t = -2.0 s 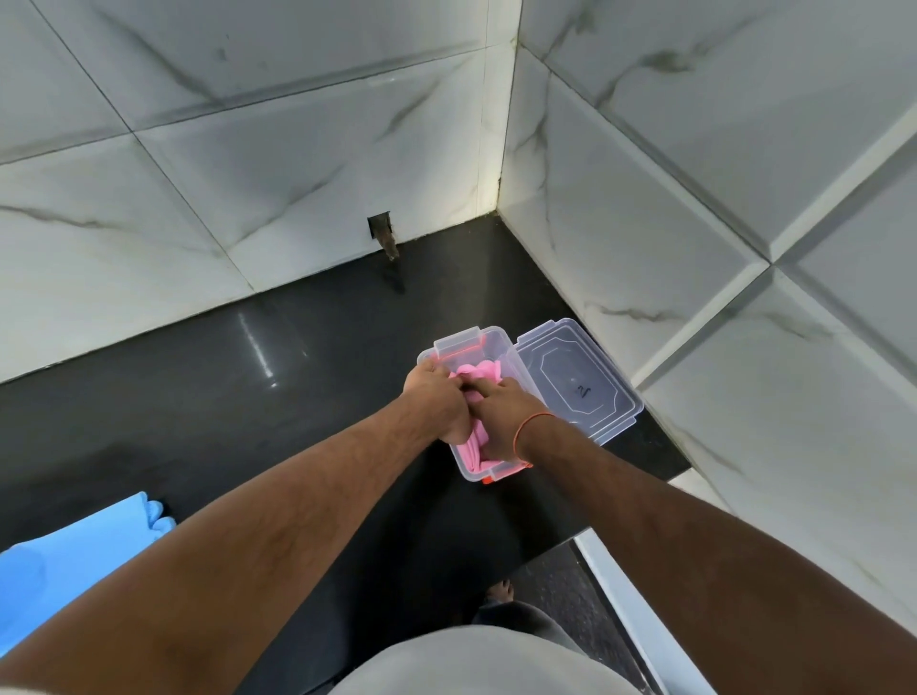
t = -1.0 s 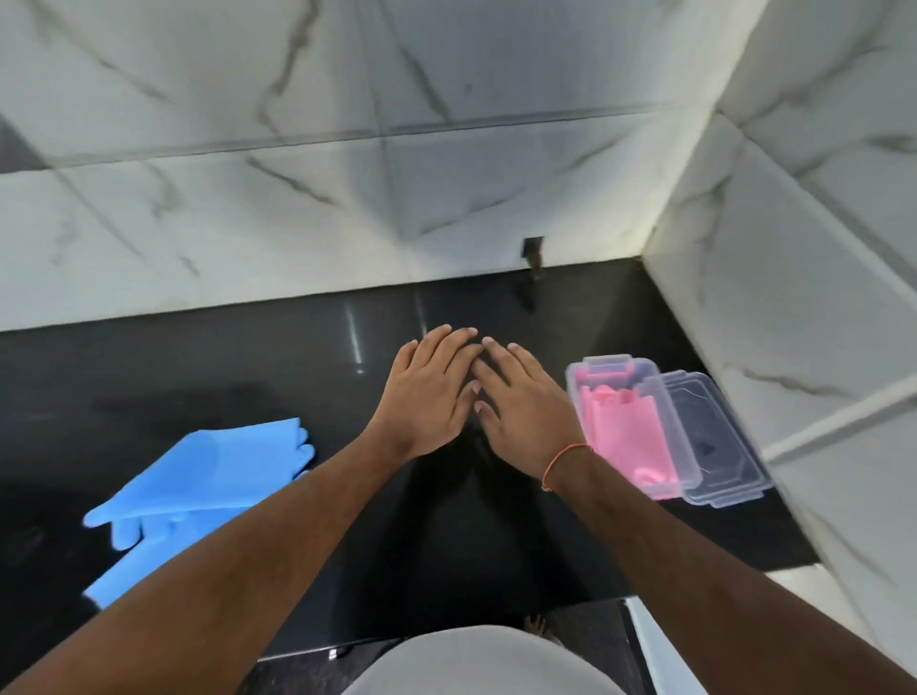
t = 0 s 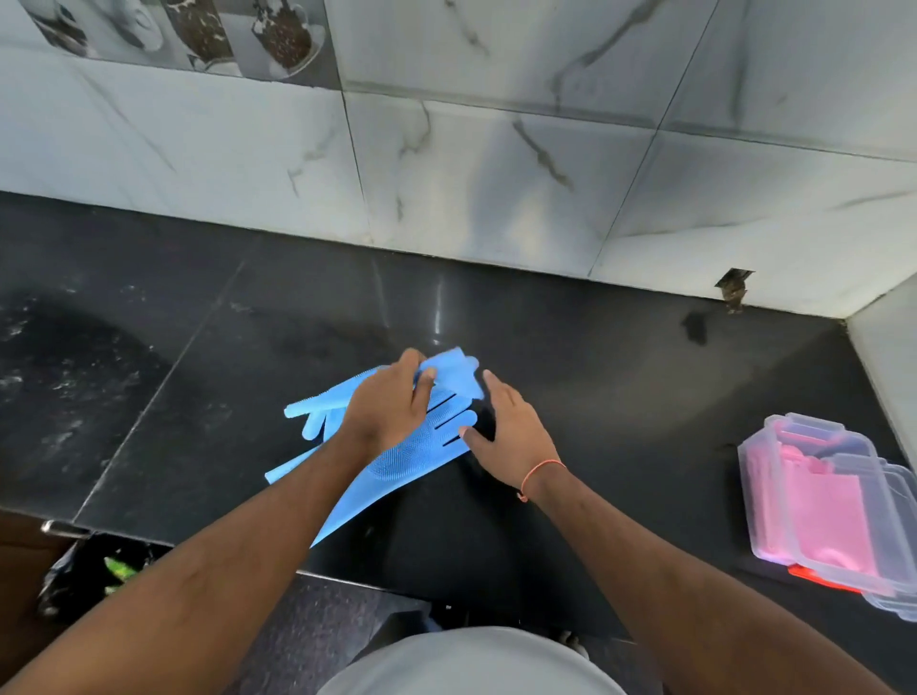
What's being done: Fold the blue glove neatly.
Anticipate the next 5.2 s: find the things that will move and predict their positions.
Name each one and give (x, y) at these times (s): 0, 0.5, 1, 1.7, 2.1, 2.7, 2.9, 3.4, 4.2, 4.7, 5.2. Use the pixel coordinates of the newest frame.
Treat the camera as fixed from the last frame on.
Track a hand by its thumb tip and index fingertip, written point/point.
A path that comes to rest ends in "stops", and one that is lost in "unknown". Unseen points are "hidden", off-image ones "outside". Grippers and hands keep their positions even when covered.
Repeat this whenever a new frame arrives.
blue rubber glove: (384, 381) (538, 332) (653, 499) (633, 509) (600, 496) (579, 490) stops
blue rubber glove: (387, 466) (387, 466) (387, 466) (387, 466) (387, 466) (387, 466) (387, 466) (387, 466) (389, 455) (475, 446) (646, 464)
left hand: (426, 369)/(419, 381) (513, 275)/(553, 282) (668, 470)/(677, 497) (647, 514)/(640, 458) (614, 517)/(602, 457) (545, 490)/(551, 436) (570, 485)/(567, 436) (578, 510)/(568, 453) (424, 438)/(383, 392) (478, 413)/(487, 414) (644, 397)/(645, 383)
right hand: (465, 428)/(488, 372) (553, 387)/(548, 404) (656, 462)/(643, 446) (668, 498)/(679, 477) (616, 475)/(624, 443) (613, 478)/(609, 461) (607, 476)/(610, 457) (595, 472)/(604, 448) (494, 485)/(500, 453) (469, 462)/(473, 451) (629, 502)/(634, 481)

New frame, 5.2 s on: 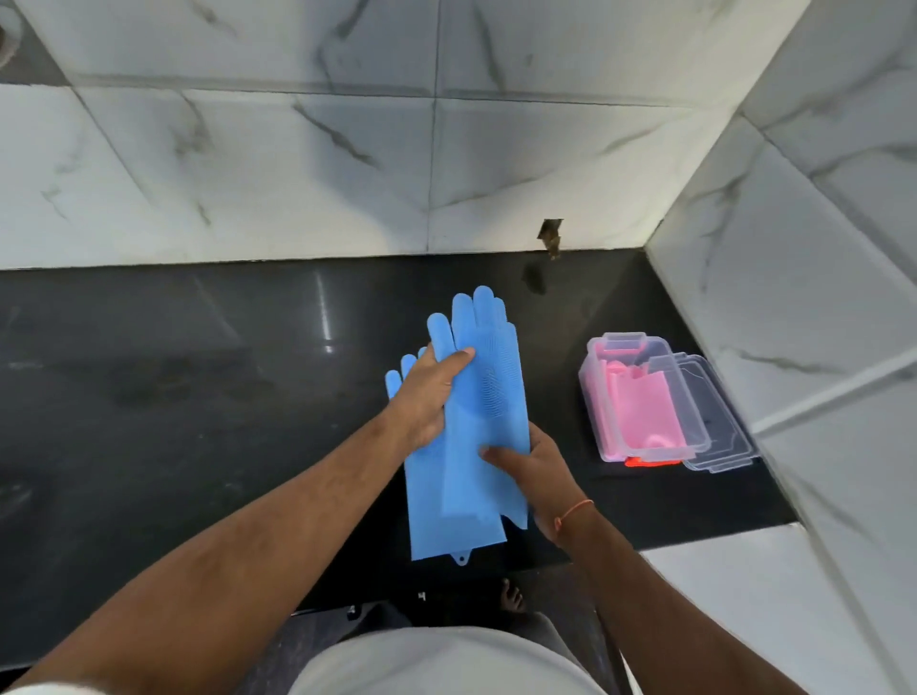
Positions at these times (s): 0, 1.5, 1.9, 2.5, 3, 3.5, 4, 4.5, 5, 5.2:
blue rubber glove: (484, 408) (535, 444) (535, 444) (535, 444) (527, 441) (454, 436) (443, 447) (440, 450) stops
left hand: (473, 349)/(474, 336) (463, 407)/(447, 365) (465, 405)/(446, 363) (574, 388)/(563, 380) (553, 380)/(540, 361) (407, 379)/(407, 392) (387, 400)/(384, 411) (386, 405)/(383, 413) (407, 504)/(401, 524) (414, 523)/(408, 551)
right hand: (478, 448)/(484, 428) (501, 410)/(505, 372) (501, 411)/(503, 374) (584, 519)/(604, 493) (568, 505)/(572, 495) (472, 513)/(453, 490) (445, 545)/(427, 525) (436, 566)/(415, 537) (481, 517)/(489, 494) (490, 518)/(497, 507)

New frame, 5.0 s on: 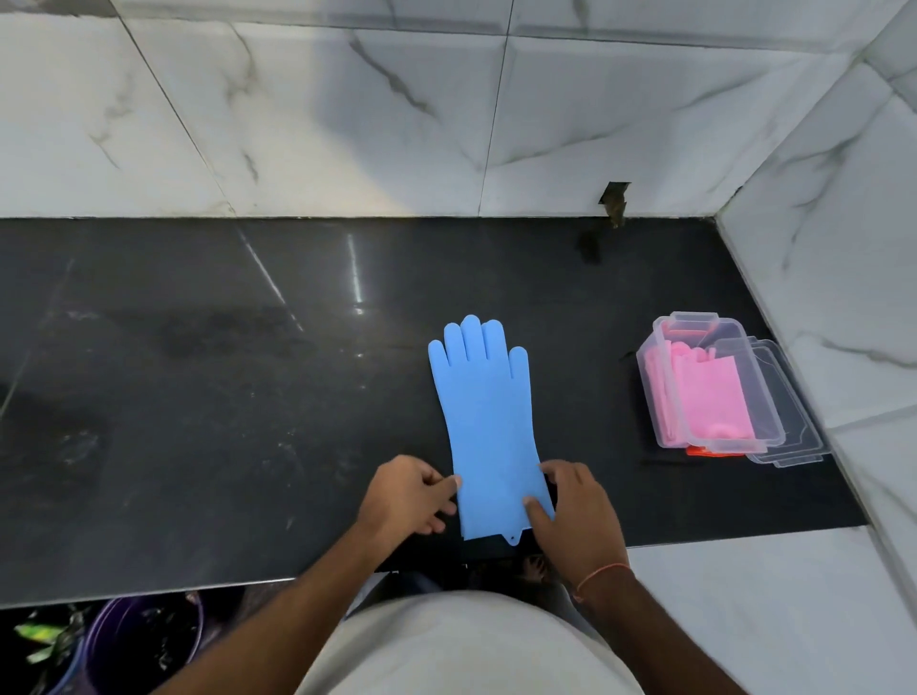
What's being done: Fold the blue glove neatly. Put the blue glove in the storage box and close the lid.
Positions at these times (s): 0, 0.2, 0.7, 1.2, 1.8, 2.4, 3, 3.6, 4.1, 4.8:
blue rubber glove: (487, 433) (490, 433) (494, 452) (493, 452) (488, 429) (486, 400) (487, 404) (589, 372) (720, 372) (743, 383)
blue rubber glove: (489, 430) (490, 430) (493, 448) (494, 449) (489, 425) (487, 398) (489, 401) (599, 370) (743, 370) (785, 382)
left hand: (457, 476)/(451, 495) (463, 496)/(457, 523) (471, 536)/(449, 555) (448, 490)/(452, 452) (459, 500)/(472, 459) (459, 409)/(447, 408) (473, 405)/(465, 389) (587, 363)/(568, 337) (711, 358)/(680, 333) (733, 348)/(756, 314)
right hand: (532, 495)/(540, 473) (539, 497)/(547, 485) (534, 527)/(547, 517) (549, 512)/(523, 489) (525, 441)/(523, 443) (522, 389)/(532, 403) (511, 407)/(513, 406) (622, 363)/(628, 357) (759, 366)/(764, 364) (772, 387)/(798, 356)

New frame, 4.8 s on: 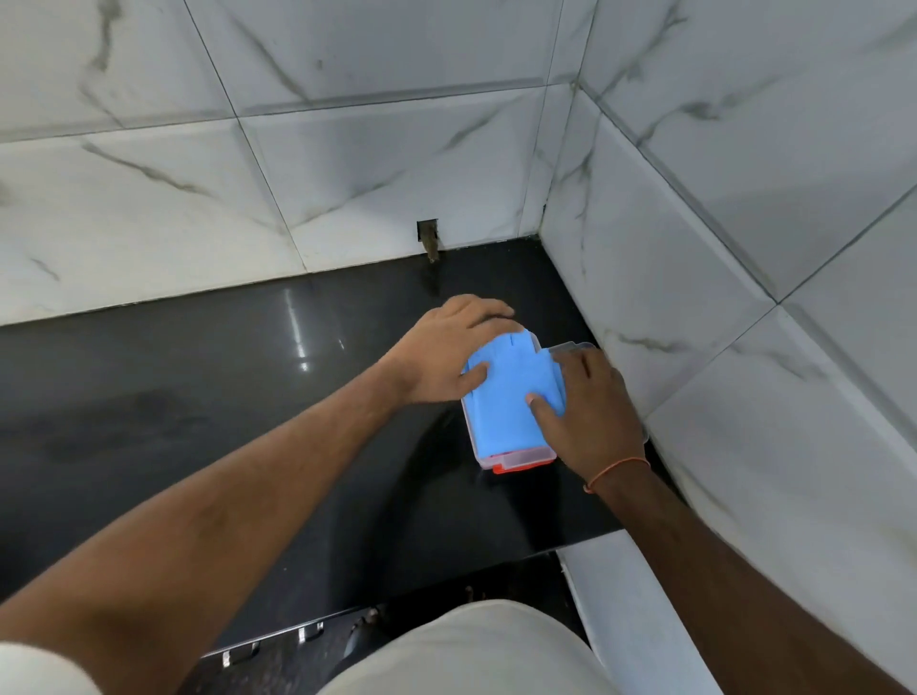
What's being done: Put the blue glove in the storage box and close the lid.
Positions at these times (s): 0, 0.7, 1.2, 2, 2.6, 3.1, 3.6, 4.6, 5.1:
transparent storage box with red latches: (513, 411) (513, 411) (513, 411) (389, 409) stops
transparent plastic lid: (580, 387) (580, 387) (580, 387) (580, 387) (580, 387) (580, 387) (586, 406) (415, 342) (389, 395)
blue rubber glove: (512, 396) (497, 402) (486, 395) (388, 409) (387, 409) (399, 409) (399, 409) (399, 409) hidden
blue rubber glove: (512, 393) (497, 401) (486, 395) (393, 408) stops
left hand: (490, 365)/(511, 327) (478, 387)/(515, 379) (467, 380)/(496, 373) (314, 396)/(309, 362) (320, 389)/(303, 371) (507, 342)/(517, 305) (540, 355)/(533, 360) (329, 326)/(355, 320) (327, 396)/(314, 379)
right hand: (532, 396)/(556, 361) (503, 422)/(513, 387) (493, 423)/(495, 387) (439, 385)/(434, 349) (454, 381)/(467, 356) (569, 417)/(600, 404) (611, 450)/(643, 453) (488, 351)/(490, 361) (452, 393)/(461, 392)

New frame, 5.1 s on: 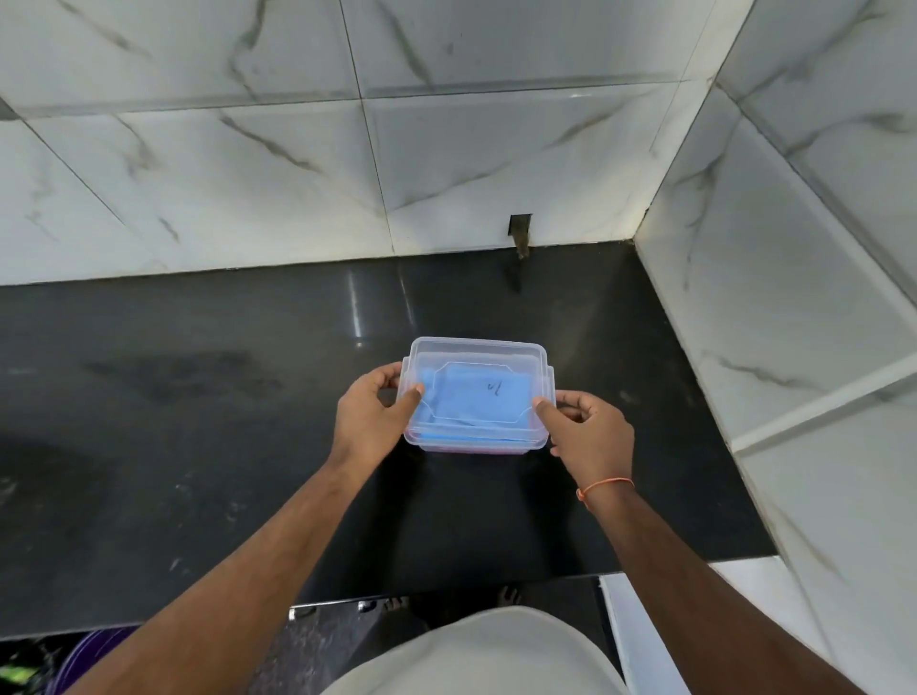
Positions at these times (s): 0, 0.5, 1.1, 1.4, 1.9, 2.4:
transparent storage box with red latches: (477, 408) (477, 408) (476, 401) (470, 402) (443, 407) (450, 406)
transparent plastic lid: (477, 391) (476, 396) (475, 393) (469, 396) (442, 401) (449, 402)
left hand: (416, 383)/(403, 364) (415, 391)/(398, 372) (418, 392)/(409, 389) (415, 399)/(410, 388) (384, 407)/(359, 377) (413, 383)/(402, 332)
right hand: (542, 397)/(551, 398) (541, 405)/(551, 405) (537, 403)/(548, 405) (522, 404)/(529, 404) (504, 400)/(524, 371) (481, 383)/(498, 334)

